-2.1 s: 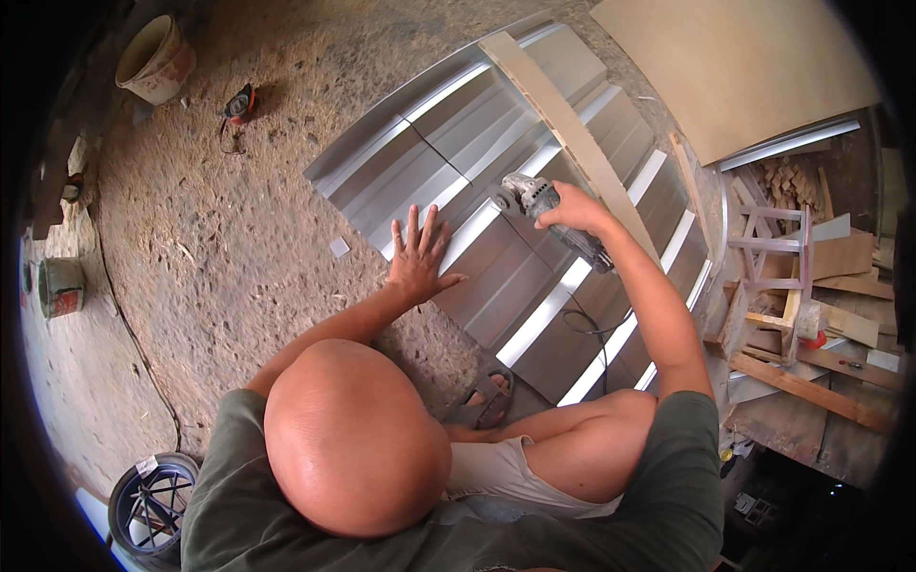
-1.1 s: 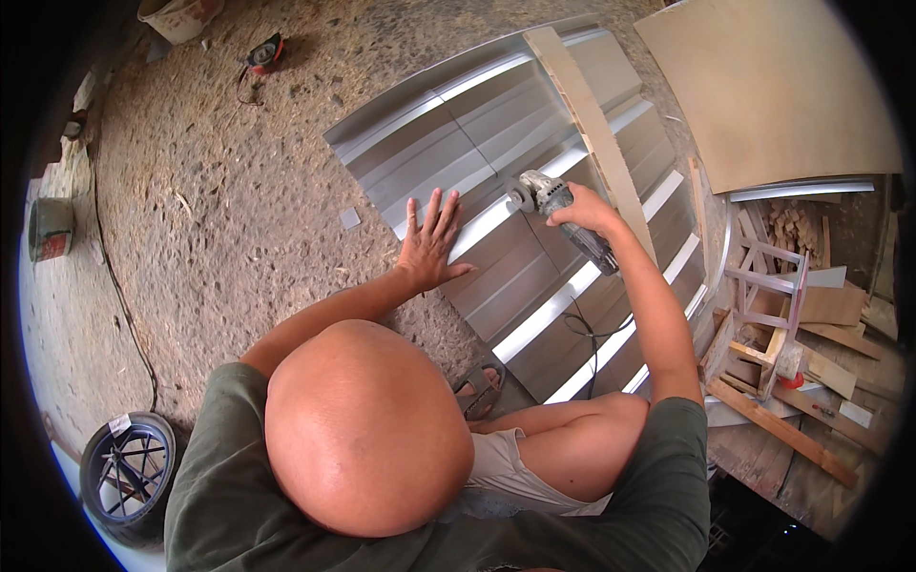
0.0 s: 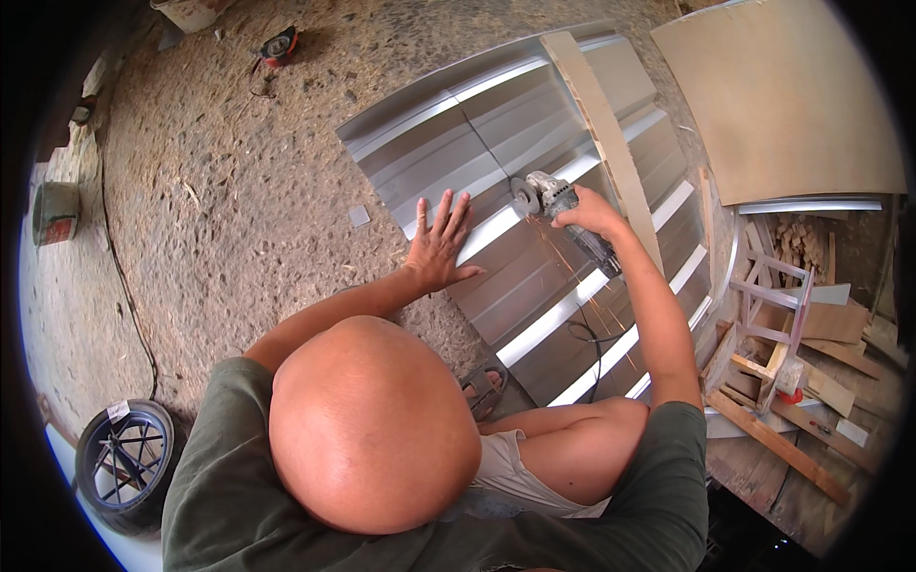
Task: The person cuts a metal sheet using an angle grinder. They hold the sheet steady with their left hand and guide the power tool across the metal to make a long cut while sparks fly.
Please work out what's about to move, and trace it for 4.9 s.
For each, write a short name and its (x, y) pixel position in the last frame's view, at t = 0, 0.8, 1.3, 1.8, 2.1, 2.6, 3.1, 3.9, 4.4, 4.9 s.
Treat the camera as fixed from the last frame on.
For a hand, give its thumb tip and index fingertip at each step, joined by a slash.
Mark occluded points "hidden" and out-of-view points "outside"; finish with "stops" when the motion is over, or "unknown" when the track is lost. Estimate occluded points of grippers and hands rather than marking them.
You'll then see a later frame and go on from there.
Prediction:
grey corded angle grinder: (568, 216) (569, 216) (567, 216) (568, 216) (568, 214) (565, 211) (566, 212) (567, 211) (569, 215) (610, 227)
right hand: (560, 222)/(561, 197) (558, 223)/(561, 196) (559, 222)/(561, 197) (560, 221)/(564, 196) (559, 220)/(561, 196) (557, 218)/(557, 197) (556, 218)/(559, 196) (559, 219)/(561, 197) (559, 221)/(562, 198) (596, 236)/(608, 204)

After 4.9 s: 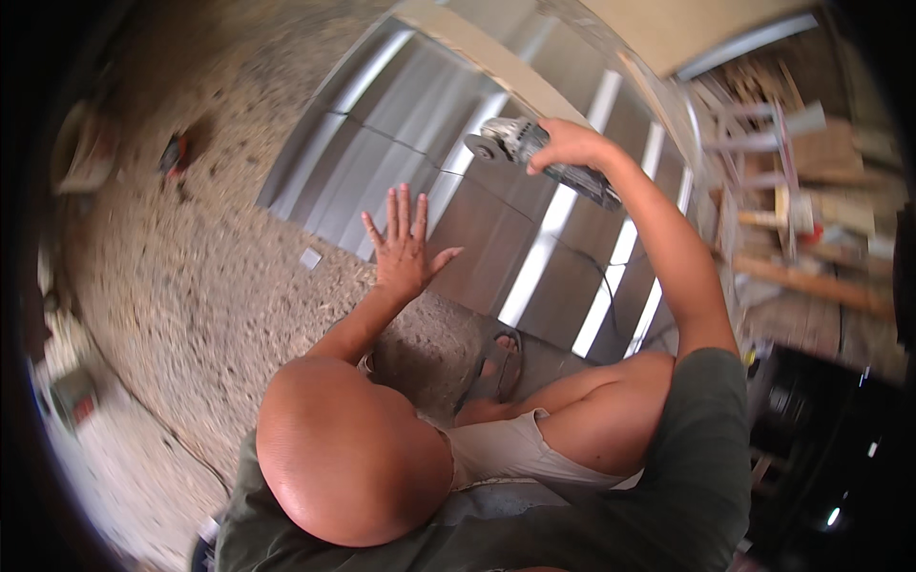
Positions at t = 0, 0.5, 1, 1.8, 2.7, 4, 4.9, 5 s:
grey corded angle grinder: (545, 154) (683, 263) (668, 222) (582, 216) (601, 231) (588, 227) stops
left hand: (456, 251)/(421, 195) (478, 199)/(452, 138) (480, 252)/(460, 219) (558, 428)/(537, 409) (533, 293)/(484, 252) unknown
right hand: (534, 169)/(535, 133) (670, 272)/(673, 244) (659, 235)/(657, 208) (583, 237)/(574, 209) (595, 245)/(590, 206) (585, 239)/(576, 210) stops

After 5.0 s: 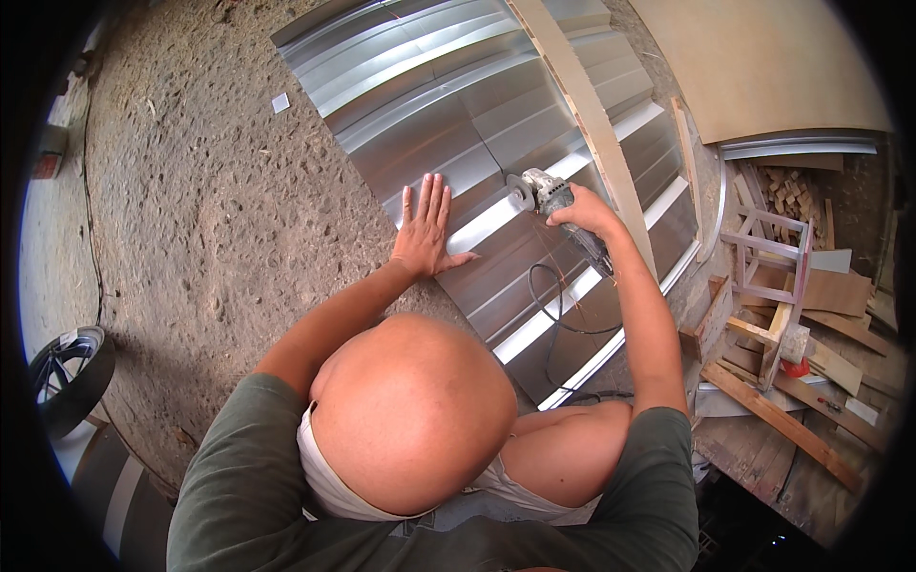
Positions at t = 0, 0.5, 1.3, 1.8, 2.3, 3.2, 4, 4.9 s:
grey corded angle grinder: (563, 214) (563, 212) (562, 211) (563, 211) (562, 210) (561, 203) (571, 214) (749, 402)
right hand: (553, 222)/(558, 194) (553, 219)/(559, 193) (554, 218)/(558, 190) (555, 218)/(559, 190) (554, 216)/(558, 191) (552, 209)/(556, 185) (560, 220)/(566, 194) (742, 392)/(750, 387)

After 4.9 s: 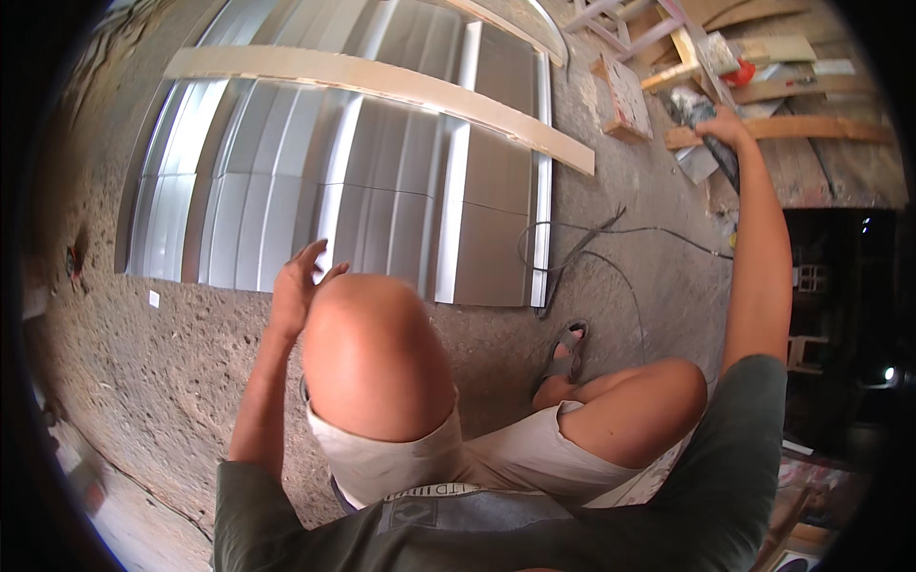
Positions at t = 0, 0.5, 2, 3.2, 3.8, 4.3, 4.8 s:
grey corded angle grinder: (711, 130) (631, 126) (556, 165) (563, 199) (559, 197) stops
left hand: (344, 270)/(320, 240) (502, 235)/(470, 233) (504, 248)/(455, 230) unknown
right hand: (695, 127)/(700, 117) (625, 107)/(623, 105) (551, 177)/(535, 151) (562, 212)/(549, 175) (560, 210)/(545, 183) stops

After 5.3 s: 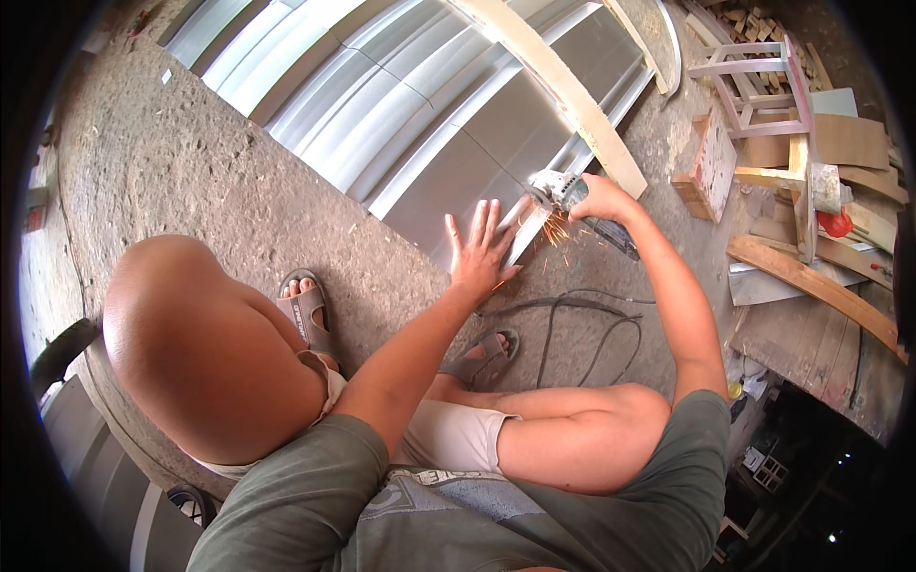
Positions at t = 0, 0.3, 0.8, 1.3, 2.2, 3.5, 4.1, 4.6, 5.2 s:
grey corded angle grinder: (584, 206) (584, 207) (584, 208) (597, 188) (598, 223) (595, 219) (594, 216) stops
right hand: (575, 218)/(579, 184) (575, 219)/(582, 184) (574, 219)/(580, 183) (584, 198)/(587, 161) (590, 235)/(600, 195) (590, 231)/(599, 192) (587, 228)/(595, 189) stops

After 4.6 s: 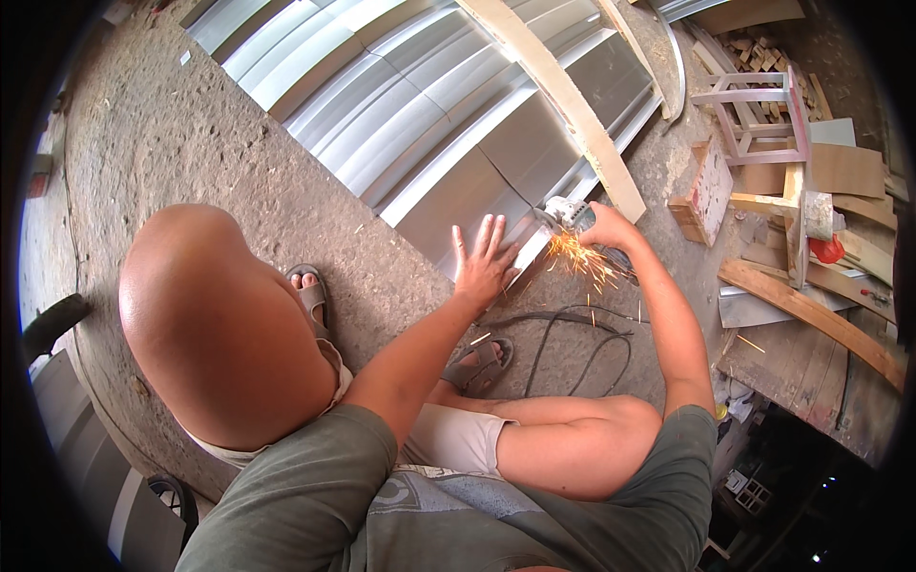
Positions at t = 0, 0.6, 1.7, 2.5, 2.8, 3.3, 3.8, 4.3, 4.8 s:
grey corded angle grinder: (588, 232) (587, 231) (605, 198) (573, 154) (548, 147) (536, 141) (533, 139) stops
right hand: (583, 243)/(592, 204) (580, 241)/(590, 203) (593, 204)/(593, 169) (557, 160)/(557, 131) (534, 155)/(537, 131) (522, 151)/(522, 130) (519, 149)/(523, 126) (518, 152)/(520, 129) (514, 150)/(516, 130)

